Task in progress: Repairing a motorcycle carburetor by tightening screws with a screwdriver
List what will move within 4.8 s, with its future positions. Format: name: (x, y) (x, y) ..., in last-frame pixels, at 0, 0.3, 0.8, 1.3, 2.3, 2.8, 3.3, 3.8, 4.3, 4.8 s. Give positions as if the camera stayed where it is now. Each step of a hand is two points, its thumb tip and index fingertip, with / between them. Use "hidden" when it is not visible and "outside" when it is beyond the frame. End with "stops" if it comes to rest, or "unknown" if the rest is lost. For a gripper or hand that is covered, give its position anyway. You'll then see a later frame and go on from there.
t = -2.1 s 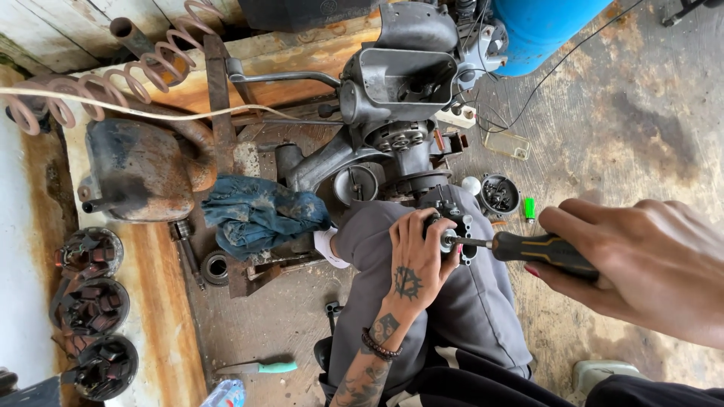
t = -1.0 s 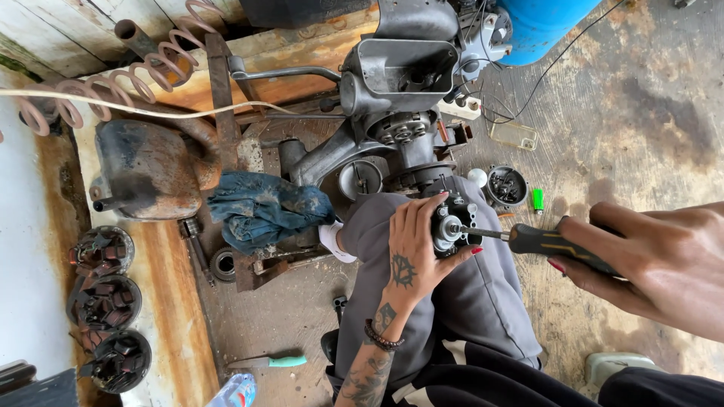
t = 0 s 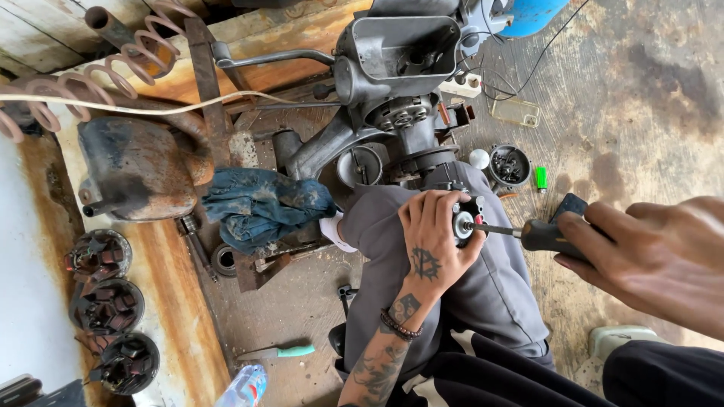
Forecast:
black and orange screwdriver: (545, 237) (553, 240) (555, 244) (557, 239) (613, 221) (584, 203) (578, 210) (587, 223) (567, 221) (556, 238)
left hand: (480, 225)/(463, 203) (482, 226)/(466, 205) (478, 227)/(467, 206) (478, 226)/(467, 206) (475, 211)/(466, 199) (480, 213)/(464, 203) (489, 217)/(466, 206) (482, 208)/(464, 208) (478, 210)/(464, 206) (476, 209)/(465, 209)
right hand: (562, 262)/(571, 224) (567, 266)/(569, 223) (565, 265)/(571, 234) (568, 258)/(574, 247) outside (627, 187)/(613, 178) (664, 252)/(579, 218) (590, 242)/(583, 234) (588, 255)/(557, 242) (555, 255)/(543, 251)

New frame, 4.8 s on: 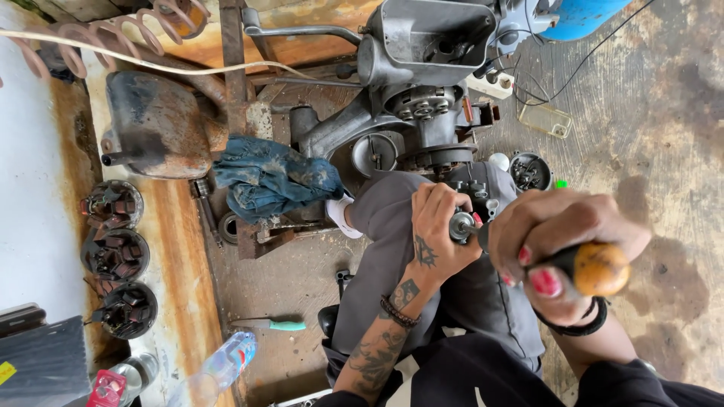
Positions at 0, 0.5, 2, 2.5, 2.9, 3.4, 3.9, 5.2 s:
grey metal carburetor: (467, 217) (467, 220) (464, 226) (459, 226) (463, 221) (464, 221) (468, 224) (452, 288)
black and orange screwdriver: (545, 256) (558, 297) (565, 302) (548, 280) (556, 276) (567, 254) (613, 250) (621, 310)
left hand: (477, 215)/(466, 213) (487, 223)/(467, 215) (465, 215)/(461, 222) (479, 232)/(463, 217) (469, 217)/(461, 223) (471, 215)/(459, 223) (478, 217)/(462, 224) (421, 272)/(408, 261)
right hand: (539, 273)/(531, 266) (538, 291)/(535, 282) (558, 269)/(554, 271) (529, 315)/(526, 276) (553, 321)/(542, 302) (569, 292)/(556, 278) (597, 284)/(575, 276) (620, 320)/(605, 294)

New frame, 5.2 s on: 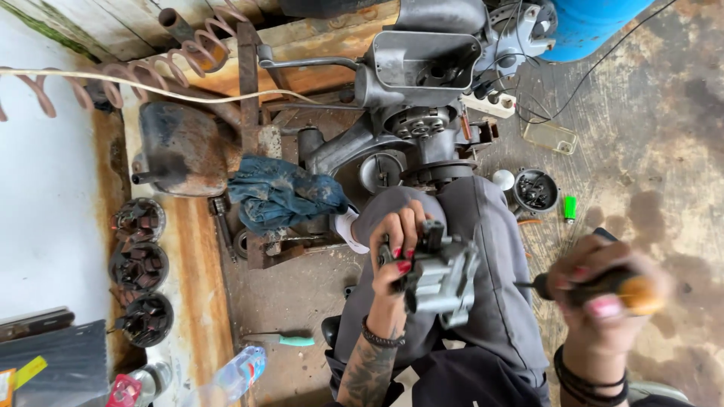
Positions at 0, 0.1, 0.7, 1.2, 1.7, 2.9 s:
grey metal carburetor: (437, 277) (435, 300) (475, 360) (420, 314) (286, 352) (433, 267)
black and orange screwdriver: (588, 289) (541, 299) (542, 370) (505, 291) (274, 181) (295, 193)
left hand: (407, 261)/(397, 253) (400, 280)/(392, 266) (457, 395)/(485, 317) (388, 312)/(412, 276) (233, 352)/(269, 325) (433, 281)/(401, 230)
right hand: (589, 300)/(580, 280) (514, 333)/(517, 254) (530, 357)/(497, 317) (486, 335)/(480, 250) (260, 226)/(250, 231) (444, 304)/(459, 230)

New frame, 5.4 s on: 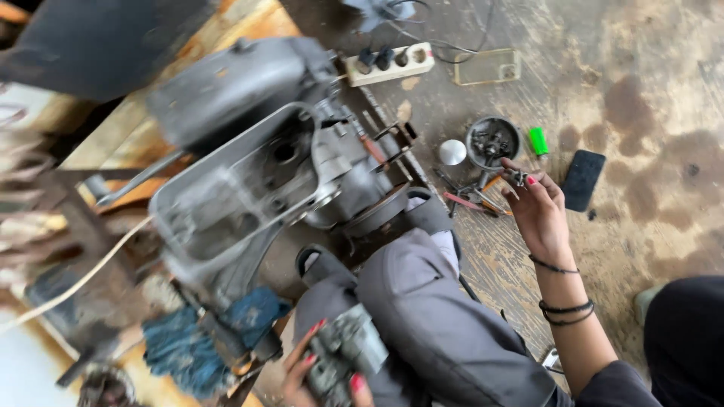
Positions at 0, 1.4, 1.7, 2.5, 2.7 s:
grey metal carburetor: (343, 355) (357, 382) (353, 384) (347, 389) (349, 390)
metal screw with spring: (517, 176) (361, 387) stops
left hand: (358, 373)/(316, 359) (374, 396)/(333, 378) (372, 397)/(331, 379) outside/(332, 377) outside/(341, 372)
right hand: (525, 182)/(526, 186) outside/(377, 372) outside/(364, 383) (356, 386)/(349, 383) (361, 385)/(355, 385)

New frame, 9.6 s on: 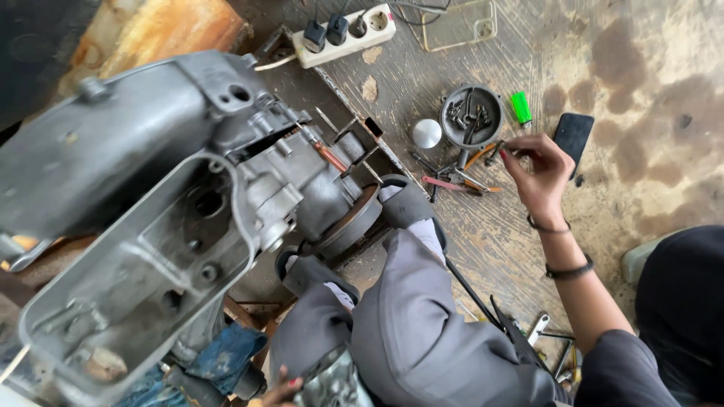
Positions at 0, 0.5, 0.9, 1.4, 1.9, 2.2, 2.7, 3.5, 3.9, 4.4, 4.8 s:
grey metal carburetor: (334, 382) outside outside outside outside outside outside outside outside outside outside
black and orange screwdriver: (192, 387) (192, 387) (192, 387) (192, 387) (192, 387) (192, 387) (192, 387) (192, 387) (198, 387) outside outside
small metal screw: (502, 147) outside outside outside outside outside hidden hidden hidden hidden hidden
left hand: (300, 401)/(301, 400) outside outside outside outside outside outside outside outside outside outside
right hand: (498, 149)/(505, 145) outside outside outside outside outside outside outside (211, 403)/outside outside unknown

